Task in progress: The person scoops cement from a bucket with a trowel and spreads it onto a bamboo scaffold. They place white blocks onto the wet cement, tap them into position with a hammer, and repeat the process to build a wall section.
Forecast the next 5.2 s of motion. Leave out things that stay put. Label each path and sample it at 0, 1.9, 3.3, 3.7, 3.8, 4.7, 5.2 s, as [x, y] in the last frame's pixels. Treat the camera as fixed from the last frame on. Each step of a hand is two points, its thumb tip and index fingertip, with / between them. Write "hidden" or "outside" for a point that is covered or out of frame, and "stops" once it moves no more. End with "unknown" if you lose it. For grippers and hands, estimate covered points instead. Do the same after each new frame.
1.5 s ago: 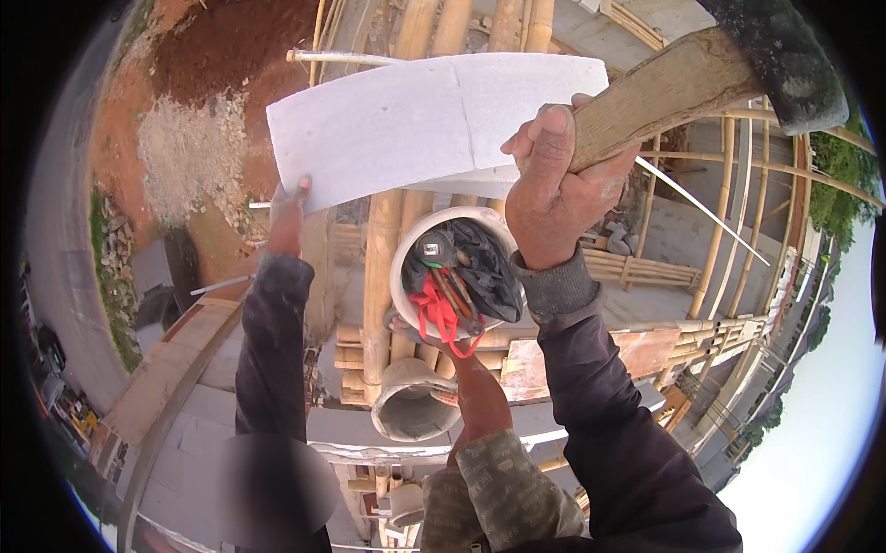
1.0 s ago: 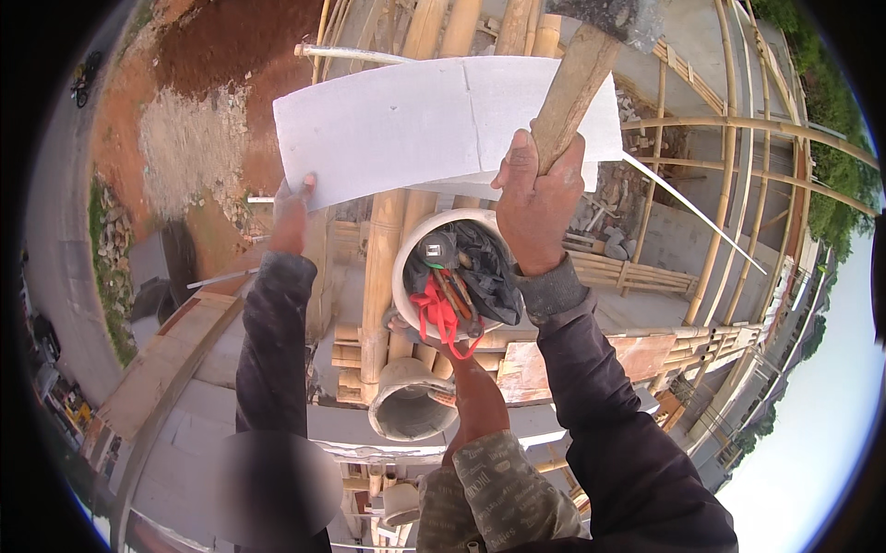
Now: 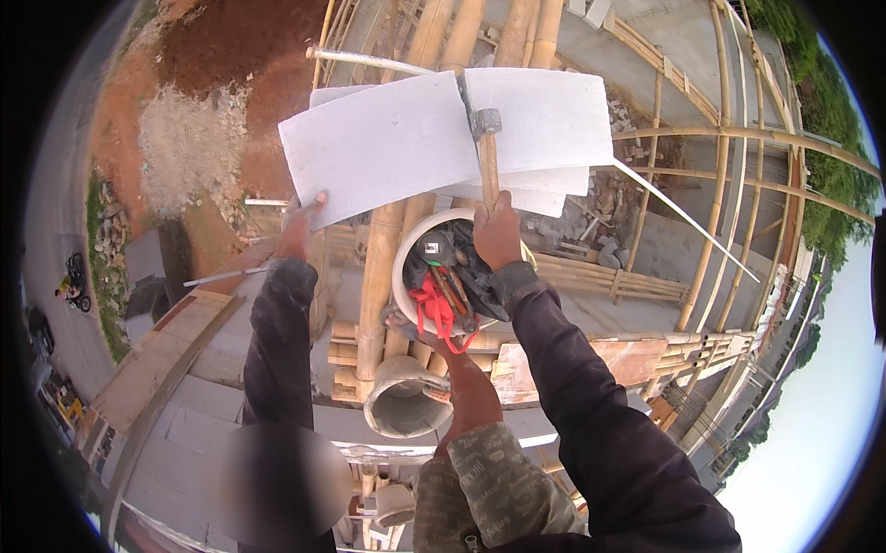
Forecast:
hatchet hammer with wooden handle: [489, 159] [546, 137] stops
larger cut white block piece: [379, 145] [377, 486] [321, 462] [316, 462] [316, 462] [330, 473] [322, 446]
left hand: [321, 194]/[314, 187] [413, 470]/[381, 491] [329, 465]/[310, 476] [329, 463]/[310, 473] [329, 463]/[310, 474] [339, 473]/[336, 497] [367, 434]/[368, 445]
right hand: [479, 208]/[494, 203] [349, 489]/[337, 461] [446, 451]/[445, 441] [445, 450]/[446, 440] [446, 450]/[445, 441] [442, 454]/[440, 445] [308, 430]/[301, 421]

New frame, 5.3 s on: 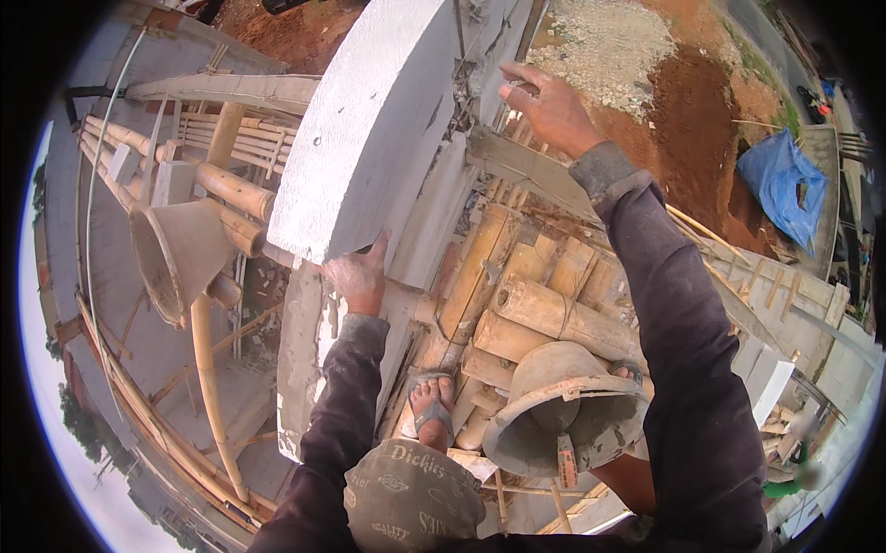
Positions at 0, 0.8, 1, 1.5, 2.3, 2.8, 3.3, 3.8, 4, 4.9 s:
hatchet hammer with wooden handle: [717, 495] [717, 495] [717, 495] [717, 495] [791, 425] [596, 48] [416, 15] [408, 23] [397, 29] [353, 53]
larger cut white block piece: [367, 131] [367, 117] [366, 115] [349, 121] [359, 120] [372, 110] [369, 120] [372, 118] [368, 118] [366, 124]
left hand: [390, 240]/[360, 234] [391, 226]/[348, 211] [385, 224]/[341, 209] [372, 208]/[337, 203] [375, 232]/[328, 207] [380, 226]/[336, 206] stops
right hand: [499, 93]/[503, 73] [445, 44]/[458, 35] [444, 57]/[465, 40] [796, 420]/[796, 421] [786, 421]/[782, 419] [620, 110]/[619, 32] [478, 52]/outside [466, 54]/[422, 4] [457, 60]/[412, 12] [432, 83]/[380, 45]

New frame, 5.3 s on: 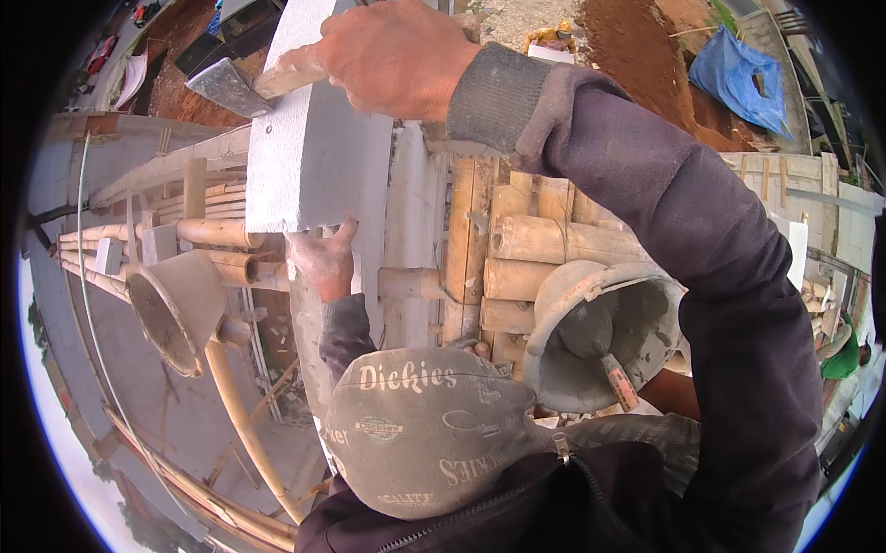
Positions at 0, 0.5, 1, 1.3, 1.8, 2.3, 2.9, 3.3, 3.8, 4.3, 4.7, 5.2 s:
hatchet hammer with wooden handle: [277, 83] [284, 76] [413, 212] [395, 238] [407, 164] [313, 26] [259, 82] [258, 101] [260, 82] [269, 103] [279, 124] [291, 62]
larger cut white block piece: [312, 145] [310, 125] [316, 107] [320, 111] [320, 106] [319, 101] [324, 117] [322, 136] [327, 113] [326, 119] [325, 103] [325, 116]
left hand: [350, 215]/[300, 204] [333, 207]/[248, 192] [314, 201]/[257, 146] [317, 201]/[258, 147] [318, 192]/[260, 148] [317, 190]/[262, 148] [320, 191]/[261, 147] [318, 188]/[260, 146] [272, 178]/[292, 172] stops
right hand: [346, 64]/[300, 61] [357, 78]/[303, 63] [398, 224]/[406, 214] [384, 257]/[394, 248] [395, 201]/[413, 162] [385, 33]/[336, 7] [350, 75]/[289, 70] [340, 89]/[278, 79] [334, 76]/[280, 58] [366, 111]/[294, 91] [363, 121]/[295, 105] [360, 67]/[309, 42]

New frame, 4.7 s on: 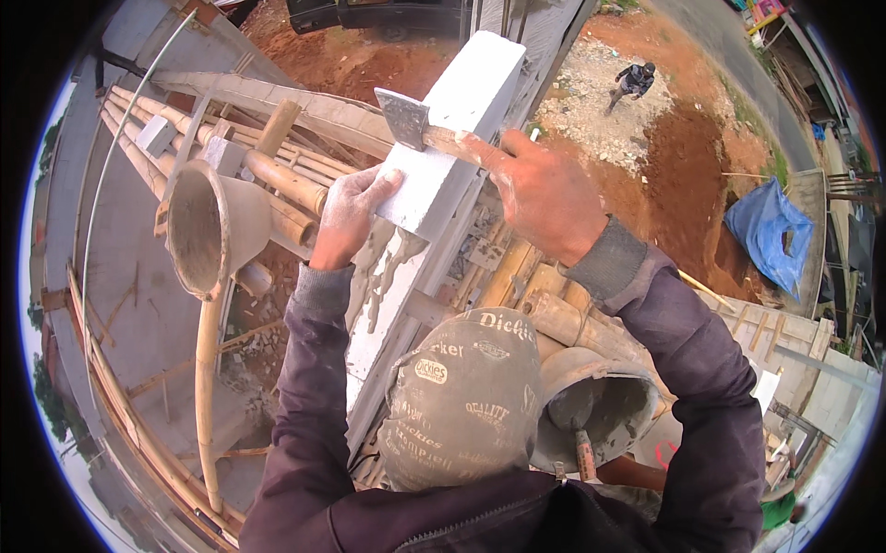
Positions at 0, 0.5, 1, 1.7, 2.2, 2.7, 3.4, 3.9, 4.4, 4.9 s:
hatchet hammer with wooden handle: [443, 140] [470, 94] [490, 94] [674, 407] [628, 408] [635, 414] stops
left hand: [397, 177]/[406, 175] [395, 176]/[401, 173] [391, 174]/[400, 174] [375, 171]/[376, 158] [427, 108]/[400, 69] [550, 359]/[545, 309] [531, 378]/[503, 340] [648, 340]/[653, 319] [720, 474]/[728, 460] [726, 455]/[730, 440]
right hand: [508, 178]/[468, 135] [521, 134]/[496, 89] [540, 133]/[522, 87] [659, 424]/[669, 414] [608, 426]/[620, 418] [639, 442]/[631, 447] [602, 445]/[601, 447] [701, 506]/[698, 519] [690, 518]/[671, 525] [701, 516]/[685, 515]

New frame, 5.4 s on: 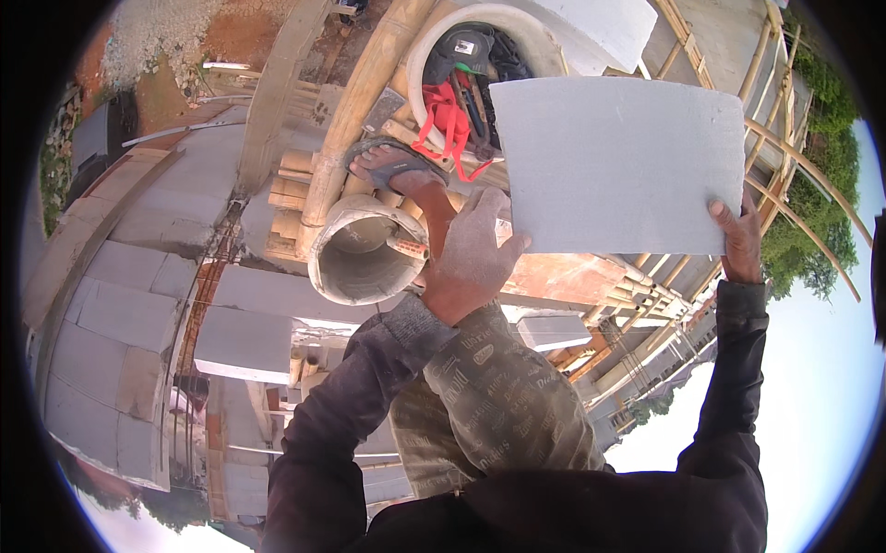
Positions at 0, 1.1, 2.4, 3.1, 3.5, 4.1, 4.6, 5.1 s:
smaller cut white block piece: [619, 166] [476, 271] [488, 262] stops
long white block: [602, 28] [602, 28] outside outside outside [321, 425] [397, 389] [390, 378]
left hand: [516, 225]/[504, 190] [325, 213]/[311, 194] outside [316, 260]/[293, 250] [377, 361]/[362, 358] [378, 442]/[330, 452] [428, 410]/[407, 416] [447, 403]/[414, 403]
right hand: [706, 200]/[713, 171] [475, 238]/[468, 233] [653, 2]/[664, 3] outside unknown

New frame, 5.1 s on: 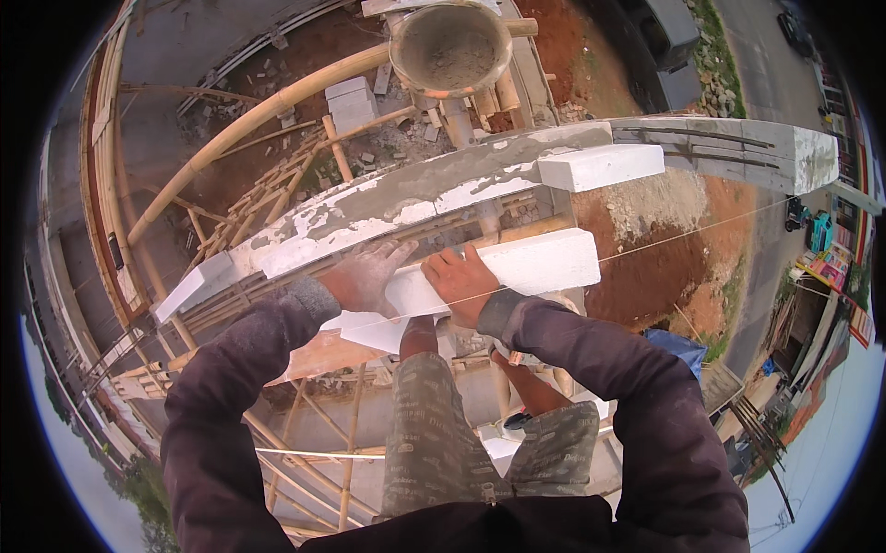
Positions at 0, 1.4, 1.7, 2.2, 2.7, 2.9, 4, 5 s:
long white block: [478, 274] [593, 132] [602, 135] [603, 144] [593, 141] [589, 140] [593, 139] [602, 152]
left hand: [394, 307]/[404, 241] [531, 153]/[531, 111] [549, 146]/[549, 113] [544, 153]/[548, 123] [541, 153]/[544, 122] [541, 154]/[545, 124] [542, 154]/[551, 125] [565, 152]/[593, 127]
right hand: [453, 300]/[432, 270] [576, 238]/[590, 241] [596, 170]/[616, 183] [584, 176]/[618, 180] [582, 175]/[615, 179] [582, 175]/[615, 179] [583, 175]/[615, 181] [579, 169]/[611, 178]

